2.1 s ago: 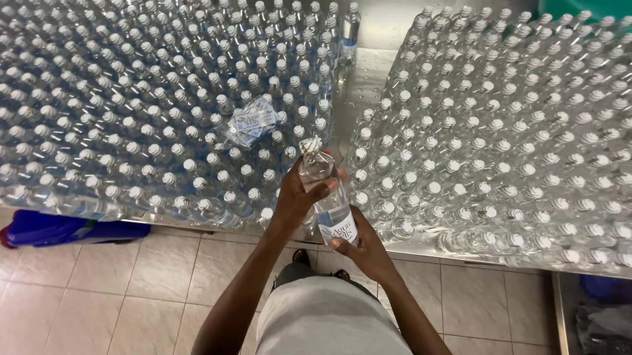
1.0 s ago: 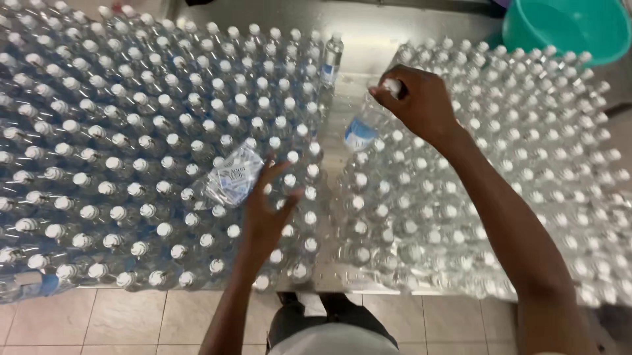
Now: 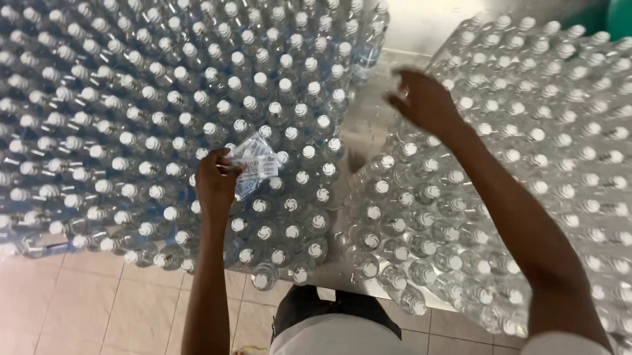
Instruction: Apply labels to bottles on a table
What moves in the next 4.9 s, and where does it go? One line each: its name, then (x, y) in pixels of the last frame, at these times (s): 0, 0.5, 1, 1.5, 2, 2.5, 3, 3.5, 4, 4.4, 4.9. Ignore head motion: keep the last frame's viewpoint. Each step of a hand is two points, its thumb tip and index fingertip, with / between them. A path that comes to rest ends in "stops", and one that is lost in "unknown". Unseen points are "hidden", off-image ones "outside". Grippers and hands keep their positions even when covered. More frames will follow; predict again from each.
clear water bottle: hidden (405, 300) (386, 291) (315, 266) (292, 249) (295, 245) (291, 267) (312, 238) (309, 245) (347, 253) (398, 96)
blue and white label sleeve: (253, 166) (246, 156) (237, 157) (268, 212) (256, 220) (287, 237) (293, 278) (313, 266) (309, 285) (333, 285) (388, 113)
left hand: (242, 165)/(228, 151) (221, 160)/(225, 148) (225, 163)/(212, 153) (258, 205)/(263, 199) (241, 225)/(242, 222) (287, 261)/(271, 209) (302, 260)/(296, 213) (308, 227)/(305, 190) (316, 229)/(315, 192) (380, 269)/(358, 161) (337, 144)/(319, 104)
right hand: (384, 95)/(392, 71) (439, 317)/(438, 311) (379, 286)/(387, 283) (309, 293)/(339, 266) (293, 284)/(313, 248) (293, 284)/(322, 242) (301, 306)/(332, 224) (299, 286)/(341, 212) (281, 304)/(337, 221) (386, 230)/(396, 185) (400, 74)/(406, 69)

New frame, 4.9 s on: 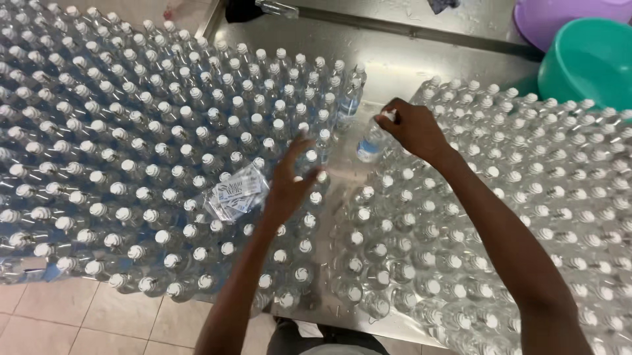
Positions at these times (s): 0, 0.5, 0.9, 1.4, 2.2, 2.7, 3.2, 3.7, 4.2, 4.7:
clear water bottle: (376, 137) (347, 113) stops
clear water bottle: hidden hidden hidden (390, 325) (373, 315) (356, 327) (297, 269) (290, 269) (276, 292) (296, 267)
blue and white label sleeve: (368, 151) (345, 122) stops
blue and white label sleeve: hidden (241, 188) (246, 185) (233, 185) (231, 182) (233, 190) (263, 231) (282, 249) (278, 309) (296, 300)
left hand: (326, 171)/(311, 139) (222, 195)/(210, 186) (234, 192)/(221, 177) (216, 178)/(205, 181) (219, 177)/(219, 177) (231, 195)/(221, 179) (257, 233)/(261, 226) (277, 253)/(275, 226) (283, 266)/(282, 230) (288, 240)/(290, 213)
right hand: (377, 119)/(382, 116) (345, 99)/(351, 95) (368, 187)/(372, 178) (381, 318)/(387, 314) (352, 312)/(382, 309) (340, 335)/(365, 318) (289, 299)/(318, 265) (276, 303)/(319, 260) (286, 329)/(322, 252) (298, 303)/(321, 256)

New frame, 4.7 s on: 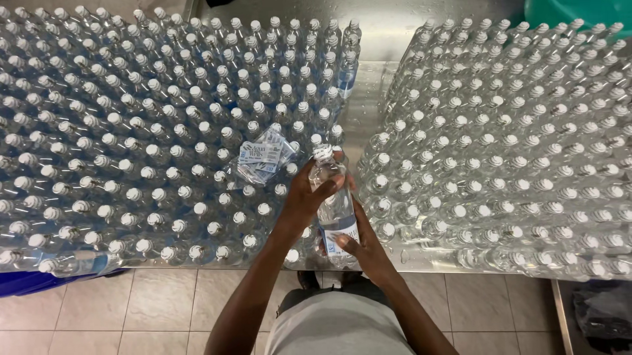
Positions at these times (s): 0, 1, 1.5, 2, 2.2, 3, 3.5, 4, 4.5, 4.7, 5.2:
clear water bottle: (335, 207) (370, 88) (349, 78) (347, 87) stops
clear water bottle: hidden (381, 229) (381, 229) (381, 229) (383, 240) (357, 214) (354, 208) (360, 222) (347, 230) (341, 216) (342, 206)
blue and white label sleeve: (340, 238) (368, 98) (347, 89) (346, 95) stops
blue and white label sleeve: hidden hidden (263, 148) (258, 156) (259, 153) (327, 183) (343, 192) (362, 228) (347, 238) stops
left hand: (323, 184)/(319, 162) (281, 140)/(262, 119) (260, 149)/(238, 142) (238, 148)/(233, 147) (239, 148)/(228, 148) (321, 179)/(320, 178) (344, 196)/(332, 172) (358, 231)/(357, 223) (353, 194)/(354, 162) (344, 173)/(353, 161) (340, 162)/(350, 157)
right hand: (343, 238)/(354, 197) (366, 81)/(371, 69) (342, 90)/(353, 67) (402, 233)/(405, 226) (370, 245)/(394, 231) (345, 236)/(372, 210) (347, 238)/(377, 200) (354, 246)/(389, 196) (341, 235)/(356, 179) (345, 237)/(350, 197) (350, 240)/(344, 212)

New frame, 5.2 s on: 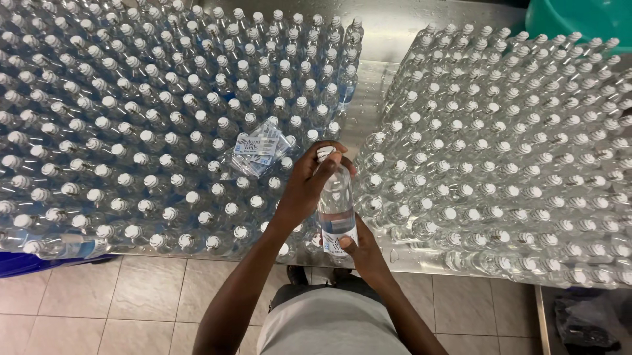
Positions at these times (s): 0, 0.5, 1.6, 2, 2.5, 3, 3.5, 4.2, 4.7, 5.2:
clear water bottle: (336, 201) (361, 193) (349, 102) stops
clear water bottle: hidden hidden hidden (373, 195) (369, 216) (369, 236) (367, 235) (345, 192) (353, 196) (360, 204)
blue and white label sleeve: (339, 237) (353, 219) (346, 110) stops
blue and white label sleeve: hidden hidden (260, 142) (247, 142) (291, 152) (305, 149) (302, 156) (322, 158) (338, 163) (348, 176)
blue and white label sleeve: hidden hidden hidden hidden hidden (302, 169) (306, 169) (313, 161) (318, 154) (325, 162)
left hand: (336, 156)/(346, 152) (385, 164)/(375, 121) (252, 146)/(235, 137) (235, 138)/(228, 129) (278, 149)/(269, 138) (289, 145)/(291, 154) (304, 148)/(302, 138) (316, 148)/(320, 150) (341, 159)/(332, 150) (342, 179)/(354, 158)
right hand: (341, 236)/(338, 207) (401, 197)/(395, 159) (348, 91)/(353, 85) (383, 138)/(387, 122) (361, 215)/(373, 208) (354, 253)/(381, 223) (351, 245)/(358, 233) (342, 231)/(358, 202) (351, 231)/(372, 204) (352, 238)/(358, 213)

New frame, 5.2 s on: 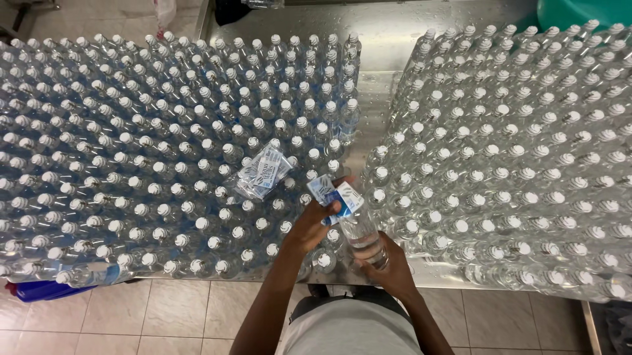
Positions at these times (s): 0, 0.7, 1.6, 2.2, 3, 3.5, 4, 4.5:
clear water bottle: (359, 229) (370, 220) (362, 257) (359, 246) (365, 219) (403, 146) (357, 122) (365, 117)
blue and white label sleeve: (345, 201) (369, 238) (365, 265) (349, 273) (355, 255) (383, 179) (356, 134) (362, 133)
blue and white label sleeve: (321, 188) (342, 224) (342, 247) (334, 260) (332, 251) (331, 247) (302, 281) (312, 252)
left hand: (337, 206)/(351, 182) (372, 246)/(373, 225) (344, 267)/(366, 251) (333, 278)/(375, 268) (342, 249)/(383, 243) (336, 234)/(348, 215) (282, 261)/(306, 245) (333, 248)/(332, 233)
right hand: (355, 262)/(362, 235) (363, 266)/(370, 235) (366, 193)/(378, 205) (365, 177)/(374, 195) (374, 152)/(375, 169) (424, 78)/(424, 94) (350, 103)/(360, 101) (360, 94)/(370, 96)

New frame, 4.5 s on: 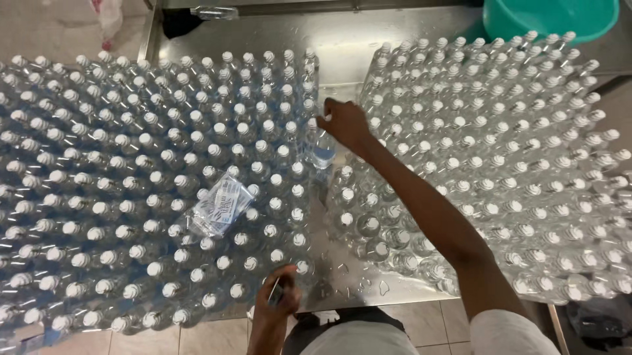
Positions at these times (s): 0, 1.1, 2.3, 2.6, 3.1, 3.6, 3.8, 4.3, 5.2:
clear water bottle: (324, 141) (364, 99) (305, 150) hidden hidden hidden hidden hidden hidden
clear water bottle: hidden hidden hidden hidden (377, 274) (370, 255) (356, 271) (352, 272) (386, 279)
blue and white label sleeve: (322, 156) (348, 118) hidden hidden hidden hidden hidden hidden hidden
blue and white label sleeve: (276, 293) hidden (282, 193) (280, 225) (297, 277) (289, 277) (285, 268) (316, 251) (388, 289)
left hand: (299, 287)/(297, 268) (320, 181)/(326, 171) (287, 196)/(275, 186) (275, 231)/(274, 221) (296, 283)/(292, 280) (282, 276)/(288, 268) (283, 264)/(281, 263) (310, 246)/(310, 251) (392, 288)/(382, 281)
right hand: (317, 117)/(327, 118) (369, 64)/(378, 64) (300, 145)/(305, 137) (294, 231)/(291, 214) (364, 269)/(379, 261) (352, 257)/(376, 257) (341, 274)/(367, 262) (348, 298)/(365, 267) (405, 275)/(397, 235)

